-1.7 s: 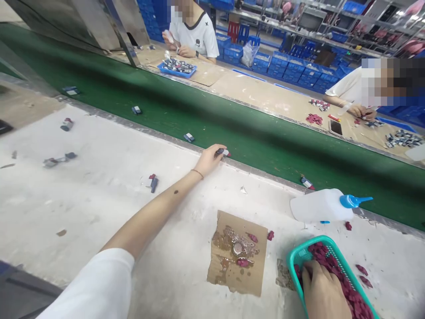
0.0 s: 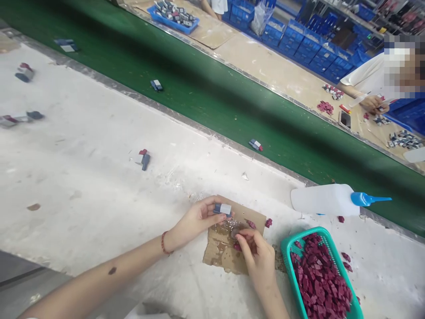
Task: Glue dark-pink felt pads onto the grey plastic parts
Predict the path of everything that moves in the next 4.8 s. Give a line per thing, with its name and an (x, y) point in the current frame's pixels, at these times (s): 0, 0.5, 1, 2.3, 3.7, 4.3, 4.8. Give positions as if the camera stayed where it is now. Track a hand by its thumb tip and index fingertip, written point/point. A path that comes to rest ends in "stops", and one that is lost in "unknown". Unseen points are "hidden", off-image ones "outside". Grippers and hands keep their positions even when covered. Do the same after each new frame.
grey plastic part: (223, 209) (222, 214) (225, 221) (225, 234) (325, 180) stops
grey plastic part: (157, 85) (157, 85) (157, 85) (157, 85) (231, 123) (230, 210) (231, 221)
dark-pink felt pad: (239, 235) (230, 231) (232, 230) (234, 233) (263, 143) stops
dark-pink felt pad: hidden hidden hidden hidden (310, 252) (240, 234) (236, 234)
left hand: (231, 217)/(226, 210) (232, 221)/(225, 214) (229, 225)/(231, 226) (231, 236)/(220, 245) (231, 118)/(232, 124) (232, 203)/(227, 205) (233, 226)/(227, 217)
right hand: (239, 234)/(235, 237) (235, 234)/(233, 245) (234, 233)/(231, 244) (235, 234)/(229, 242) (301, 249)/(292, 246) (236, 231)/(238, 247) (234, 232)/(235, 246)

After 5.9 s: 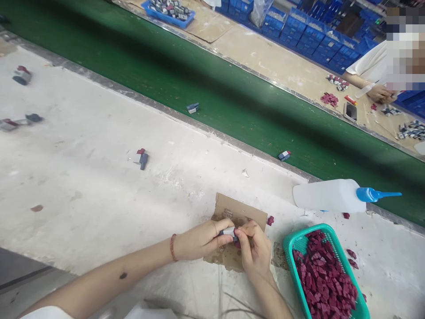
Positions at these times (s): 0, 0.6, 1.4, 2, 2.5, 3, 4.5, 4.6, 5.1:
grey plastic part: (228, 233) (235, 207) (261, 139) stops
grey plastic part: (193, 108) (193, 108) (226, 123) (231, 213) (222, 220) (223, 221) (225, 233) stops
dark-pink felt pad: (236, 232) (246, 203) (268, 139) stops
dark-pink felt pad: hidden hidden (312, 260) (274, 249) (232, 238) (233, 232) stops
left hand: (233, 236)/(229, 239) (229, 207)/(226, 206) (225, 126)/(227, 123) (233, 211)/(230, 202) (231, 228)/(223, 214) (229, 226)/(230, 217) (231, 232)/(230, 239) (231, 232)/(230, 239) (231, 236)/(230, 241)
right hand: (240, 228)/(236, 240) (301, 250)/(294, 248) (304, 254)/(297, 251) (273, 243)/(267, 243) (240, 235)/(238, 246) (239, 230)/(240, 244) (244, 236)/(235, 237) (243, 237)/(233, 237) (237, 234)/(234, 238)

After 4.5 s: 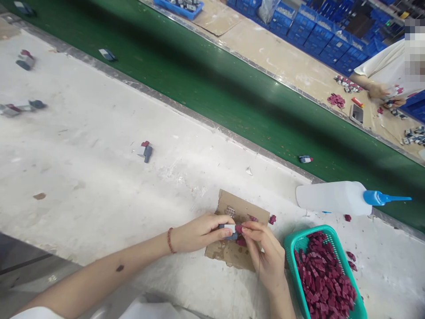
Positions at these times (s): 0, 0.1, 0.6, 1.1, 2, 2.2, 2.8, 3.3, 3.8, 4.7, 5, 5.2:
grey plastic part: (229, 230) (229, 231) (229, 232) (227, 222) (250, 136) stops
grey plastic part: (108, 55) (108, 55) (108, 55) (108, 55) (108, 55) (108, 55) (175, 77) (231, 186) (230, 209) (228, 217) (229, 226) (228, 227)
dark-pink felt pad: (239, 229) (238, 229) (239, 231) (253, 224) (293, 148) stops
dark-pink felt pad: hidden hidden hidden hidden (308, 242) (301, 242) (265, 244) (236, 226) (235, 224) (248, 226) (243, 230) (237, 230)
left hand: (234, 230)/(232, 236) (234, 230)/(232, 236) (234, 234)/(232, 238) (230, 224)/(230, 221) (210, 120)/(213, 110) (190, 107)/(186, 94) (177, 89)/(175, 88) (234, 186)/(231, 187) (235, 217)/(236, 205) (234, 221)/(238, 215) (233, 218)/(232, 231) (232, 216)/(229, 232)
right hand: (247, 234)/(238, 234) (246, 235)/(236, 234) (240, 231)/(237, 236) (282, 245)/(273, 242) (312, 251)/(309, 243) unknown

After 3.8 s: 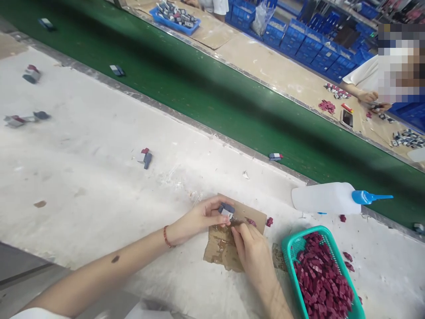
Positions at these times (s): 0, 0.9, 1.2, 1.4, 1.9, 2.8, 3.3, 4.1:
grey plastic part: (226, 212) (226, 220) (226, 229) (226, 230) (225, 232) (239, 166) (229, 134) (229, 134)
grey plastic part: (117, 70) (117, 70) (117, 70) (117, 70) (117, 70) (117, 70) (196, 108) (234, 159)
dark-pink felt pad: (233, 227) (245, 229) (240, 233) (235, 233) (231, 233) (247, 168) (232, 138) (232, 138)
left hand: (232, 220)/(233, 208) (231, 223)/(235, 218) (230, 220)/(229, 234) (229, 219)/(226, 235) (229, 220)/(222, 237) (244, 165)/(243, 166) (205, 118)/(200, 111) (222, 156)/(215, 150)
right hand: (237, 228)/(236, 241) (247, 229)/(246, 227) (242, 233)/(241, 236) (238, 234)/(235, 239) (233, 236)/(228, 240) (263, 225)/(257, 218) (308, 250)/(299, 242) (311, 246)/(305, 246)

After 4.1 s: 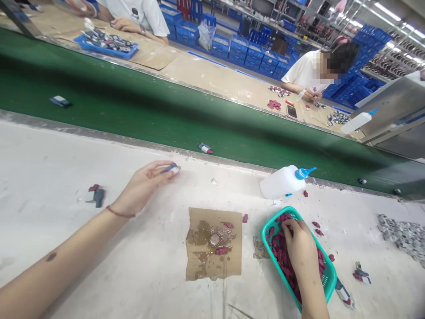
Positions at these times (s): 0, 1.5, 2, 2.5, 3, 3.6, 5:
grey plastic part: (171, 168) (181, 221) (180, 219) (186, 229) (185, 232) (189, 238) (214, 147)
grey plastic part: (60, 101) (60, 101) (60, 101) (60, 101) (60, 101) (60, 101) (187, 134)
dark-pink felt pad: (284, 222) (200, 231) (203, 229) (209, 230) (200, 232) (198, 237) (221, 145)
left hand: (179, 167)/(173, 163) (204, 225)/(204, 223) (201, 227)/(201, 218) (201, 233)/(213, 233) (202, 239)/(213, 241) (203, 249)/(213, 244) (195, 134)/(192, 128)
right hand: (284, 224)/(280, 225) (214, 233)/(217, 247) (216, 232)/(219, 247) (221, 227)/(223, 237) (216, 231)/(217, 239) (210, 239)/(212, 248) (275, 233)/(266, 231)

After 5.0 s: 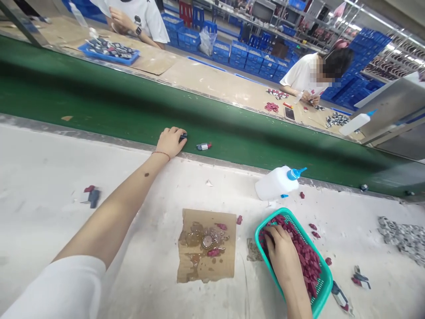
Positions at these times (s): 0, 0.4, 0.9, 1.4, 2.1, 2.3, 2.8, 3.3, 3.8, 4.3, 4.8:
grey plastic part: (183, 136) (190, 157) (168, 212) (160, 218) (177, 235) (184, 235) (183, 234) (191, 234) (199, 148) (206, 149) (206, 149)
dark-pink felt pad: (265, 230) (255, 237) (195, 236) (191, 234) (198, 230) (195, 233) (190, 233) (198, 231) (204, 147) (207, 143) (207, 143)
left hand: (190, 136)/(187, 130) (190, 150)/(193, 151) (188, 211)/(192, 207) (189, 222)/(197, 223) (198, 245)/(205, 243) (197, 243)/(206, 239) (198, 245)/(204, 236) (200, 240)/(205, 237) (200, 153)/(205, 146) (229, 266)/(248, 241) (268, 260)/(275, 265)
right hand: (269, 235)/(261, 233) (259, 238)/(253, 228) (208, 236)/(204, 239) (207, 241)/(199, 245) (215, 234)/(217, 236) (212, 240)/(212, 241) (208, 241)/(204, 246) (212, 240)/(202, 233) (225, 226)/(219, 220) (203, 235)/(199, 224) (203, 261)/(199, 266)

